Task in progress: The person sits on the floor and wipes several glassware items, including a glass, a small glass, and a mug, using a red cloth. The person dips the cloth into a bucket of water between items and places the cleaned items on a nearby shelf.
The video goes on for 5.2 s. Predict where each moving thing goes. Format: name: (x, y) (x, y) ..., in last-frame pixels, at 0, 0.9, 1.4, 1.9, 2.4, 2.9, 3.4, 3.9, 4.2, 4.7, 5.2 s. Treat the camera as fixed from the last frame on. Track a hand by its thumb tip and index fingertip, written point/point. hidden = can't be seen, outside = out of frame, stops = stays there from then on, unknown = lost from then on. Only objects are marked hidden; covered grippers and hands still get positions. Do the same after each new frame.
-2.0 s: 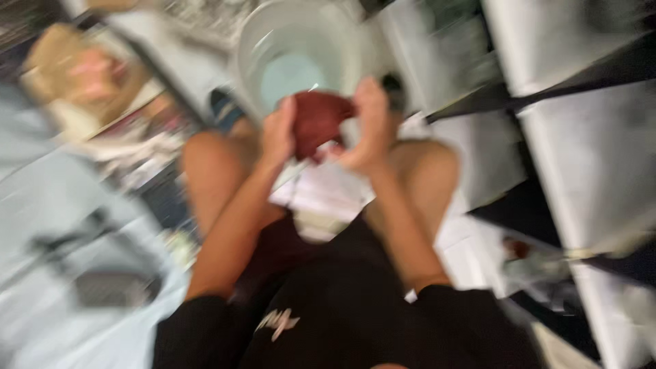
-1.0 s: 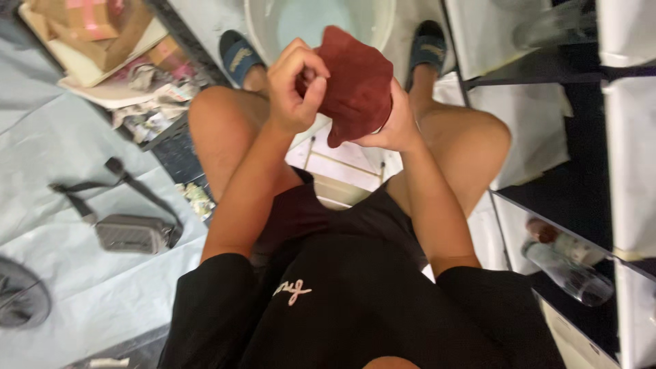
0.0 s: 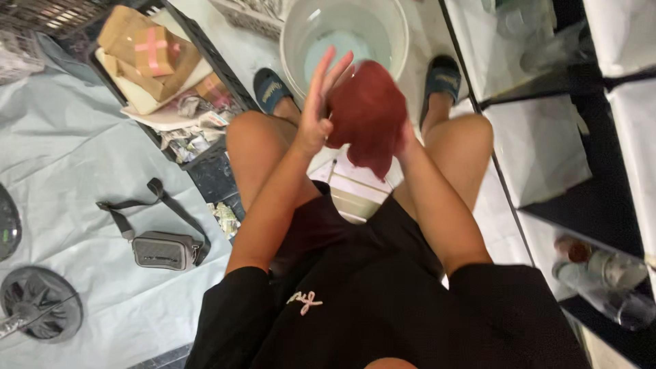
red cloth: (366, 115) (345, 109) (348, 109) (364, 122) (345, 109) (354, 117) (365, 108) (362, 115) (347, 108) (332, 131) (330, 108)
small glass with colored stripes: hidden hidden hidden hidden hidden hidden hidden (371, 132) (362, 121) (359, 124) (354, 132)
left hand: (322, 125)/(328, 53) (329, 106)/(343, 78) (319, 100)/(340, 74) (345, 114)/(363, 91) (346, 99)/(340, 79) (345, 97)/(349, 90) (349, 105)/(347, 99) (359, 120)/(361, 104) (352, 117)/(360, 99) (359, 120)/(361, 105) (347, 107)/(351, 92)
right hand: (390, 88)/(378, 65) (364, 113)/(366, 87) (391, 114)/(365, 91) (378, 128)/(374, 97) (370, 134)/(377, 104) (362, 137)/(368, 112) (371, 143)/(382, 105) (384, 129)/(383, 106) (390, 132)/(413, 105) (366, 146)/(386, 100) (369, 125)/(363, 116)

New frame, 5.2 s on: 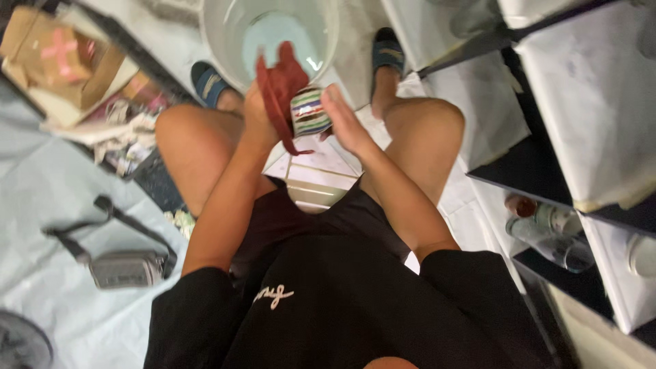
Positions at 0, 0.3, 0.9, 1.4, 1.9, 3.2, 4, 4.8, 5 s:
red cloth: (279, 92) (263, 128) (272, 93) (283, 70) (291, 91) (273, 108) (262, 93) (272, 139) (273, 145)
small glass with colored stripes: (311, 111) (291, 105) (302, 105) (310, 109) (315, 124) (302, 117) (301, 95) (307, 177) (304, 187)
left hand: (297, 87)/(296, 70) (302, 102)/(301, 83) (290, 92)/(288, 78) (298, 87)/(302, 78) (302, 101)/(300, 81) (306, 96)/(309, 92) (297, 83)/(304, 72) (285, 128)/(298, 106) (286, 146)/(303, 121)
right hand: (320, 100)/(317, 92) (302, 137)/(323, 80) (301, 125)/(312, 82) (294, 136)/(315, 84) (321, 95)/(302, 116) (284, 143)/(306, 90) (302, 131)/(320, 75) (321, 114)/(289, 89) (304, 126)/(288, 108)

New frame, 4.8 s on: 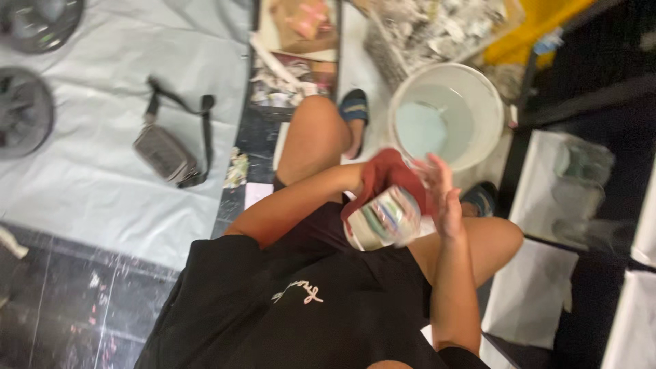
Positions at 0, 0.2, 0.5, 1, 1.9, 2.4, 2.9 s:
red cloth: (384, 176) (388, 181) (398, 183) (370, 195) (356, 171) (368, 174) (360, 140)
small glass with colored stripes: (382, 219) (381, 223) (393, 206) hidden hidden hidden hidden
left hand: (402, 178)/(421, 174) (399, 189)/(423, 185) (392, 193)/(418, 187) (355, 185)/(375, 168) (342, 170)/(363, 136) (362, 161)/(374, 143) (345, 135)/(352, 105)
right hand: (447, 192)/(428, 161) (424, 189)/(416, 170) (447, 214)/(459, 217) (378, 222)/(396, 165) (350, 208)/(373, 153) (341, 206)/(363, 125) (344, 160)/(370, 117)

